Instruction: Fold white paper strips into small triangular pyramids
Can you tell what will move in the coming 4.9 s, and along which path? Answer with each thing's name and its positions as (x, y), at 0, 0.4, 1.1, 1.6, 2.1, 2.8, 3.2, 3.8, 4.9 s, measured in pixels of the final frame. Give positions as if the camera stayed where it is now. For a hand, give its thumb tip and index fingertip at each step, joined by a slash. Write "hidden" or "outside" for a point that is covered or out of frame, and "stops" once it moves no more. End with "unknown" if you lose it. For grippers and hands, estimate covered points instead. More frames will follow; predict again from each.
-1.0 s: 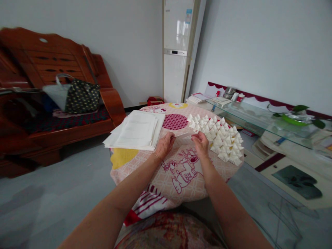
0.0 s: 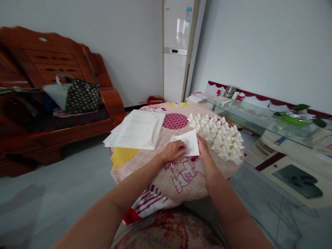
white printed paper piece: (189, 143) (184, 149) (183, 144) (182, 147) (182, 147) (183, 144) (175, 140) (177, 146) (184, 161)
left hand: (187, 150)/(184, 149) (186, 138)/(184, 145) (182, 139)/(180, 138) (183, 137)/(182, 132) (184, 138)/(184, 136) (179, 140)/(182, 138) (175, 129)/(174, 131) (173, 125)/(173, 123) (186, 137)/(182, 139)

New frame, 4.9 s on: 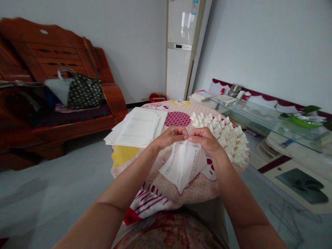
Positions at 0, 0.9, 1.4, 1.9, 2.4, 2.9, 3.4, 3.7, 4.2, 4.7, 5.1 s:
white printed paper piece: (187, 163) (187, 156) (191, 151) (192, 152) (192, 153) (193, 151) (193, 152) (193, 153) (195, 153) stops
white printed paper piece: hidden (162, 149) (166, 152) (170, 153) stops
left hand: (189, 138)/(186, 139) (173, 131)/(169, 133) (169, 138)/(173, 135) (178, 146)/(178, 139) (178, 146)/(179, 139) (176, 150)/(176, 141) (176, 152)/(176, 143) (176, 152)/(176, 143) (176, 152)/(175, 143) (176, 152)/(176, 143) (177, 164)/(176, 146)
right hand: (189, 139)/(191, 142) (202, 142)/(201, 140) (197, 141)/(198, 143) (198, 140)/(197, 143) (199, 142)/(198, 144) (199, 148)/(201, 154) (201, 150)/(201, 156) (200, 152)/(202, 159) (201, 155)/(202, 159) (203, 160)/(202, 158) (205, 160)/(204, 157)

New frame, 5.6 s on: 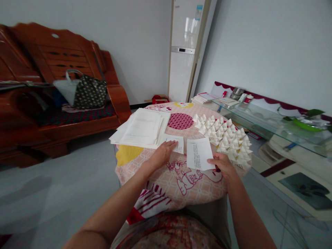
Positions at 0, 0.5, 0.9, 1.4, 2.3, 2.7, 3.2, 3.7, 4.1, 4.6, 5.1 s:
white printed paper piece: (200, 154) (199, 153) (199, 154) (199, 152) (190, 148) (188, 146) (186, 148) stops
white printed paper piece: (173, 144) (175, 128) (170, 126) stops
left hand: (168, 152)/(178, 144) (169, 135)/(176, 126) (168, 132)/(171, 126) (176, 152)/(183, 136) (180, 151)/(181, 155) (178, 146)/(178, 144) (175, 146)/(174, 135) stops
right hand: (207, 160)/(207, 158) (207, 160)/(207, 158) (207, 160)/(206, 158) (207, 160)/(205, 157) (201, 159)/(199, 159) (195, 149)/(196, 151) (195, 150)/(194, 147) stops

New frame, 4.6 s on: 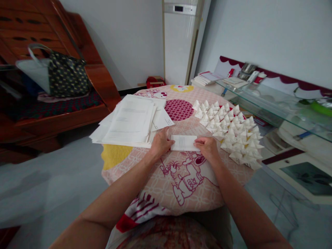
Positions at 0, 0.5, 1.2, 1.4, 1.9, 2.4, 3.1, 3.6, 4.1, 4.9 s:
left hand: (172, 141)/(169, 128) (171, 141)/(169, 128) (175, 143)/(186, 144) (181, 145)/(186, 145) (182, 147)/(186, 144) (181, 148)/(187, 144) (183, 149)/(186, 143) (168, 149)/(179, 141) (174, 152)/(179, 140) (185, 158)/(182, 161)
right hand: (195, 144)/(193, 142) (195, 144)/(193, 142) (194, 143)/(193, 141) (194, 143)/(194, 140) (190, 145)/(187, 146) (189, 151)/(189, 151) (188, 149)/(188, 149) (188, 149)/(187, 150) (182, 151)/(179, 150) (192, 155)/(191, 159)

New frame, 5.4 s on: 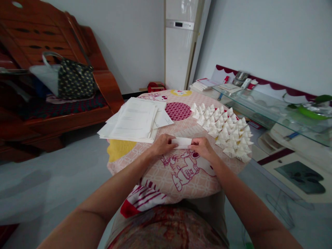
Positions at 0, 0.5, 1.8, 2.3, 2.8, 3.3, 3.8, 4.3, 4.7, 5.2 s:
left hand: (176, 146)/(174, 149) (174, 142)/(173, 132) (173, 142)/(172, 131) (176, 145)/(186, 146) (179, 146)/(187, 146) (178, 146)/(186, 144) (179, 146)/(186, 144) (176, 148)/(184, 143) (166, 148)/(181, 146) (178, 150)/(184, 136)
right hand: (189, 147)/(189, 148) (188, 143)/(186, 141) (189, 144)/(186, 141) (189, 143)/(186, 141) (186, 146)/(186, 146) (187, 149)/(187, 148) (188, 146)/(189, 146) (186, 148)/(188, 147) (187, 148)/(189, 147) (188, 147)/(187, 144)

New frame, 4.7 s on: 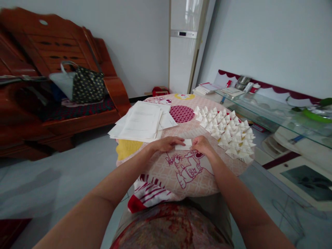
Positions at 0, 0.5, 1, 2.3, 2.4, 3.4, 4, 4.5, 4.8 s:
white printed paper piece: (185, 145) (185, 143) (183, 145) (181, 145) (181, 145) (189, 136) stops
left hand: (170, 148)/(184, 146) (181, 150)/(187, 137) (181, 143)/(188, 136) (182, 148)/(187, 139) (182, 151)/(187, 138) (182, 138)/(185, 143) (177, 142)/(184, 146) (181, 140)/(181, 142) (182, 139)/(180, 140)
right hand: (190, 149)/(192, 148) (191, 147)/(190, 145) (189, 145)/(191, 147) (189, 143)/(184, 142) (189, 143)/(184, 142) (191, 135)/(190, 129) (193, 144)/(187, 141) (192, 148)/(187, 151) (190, 146)/(188, 148)

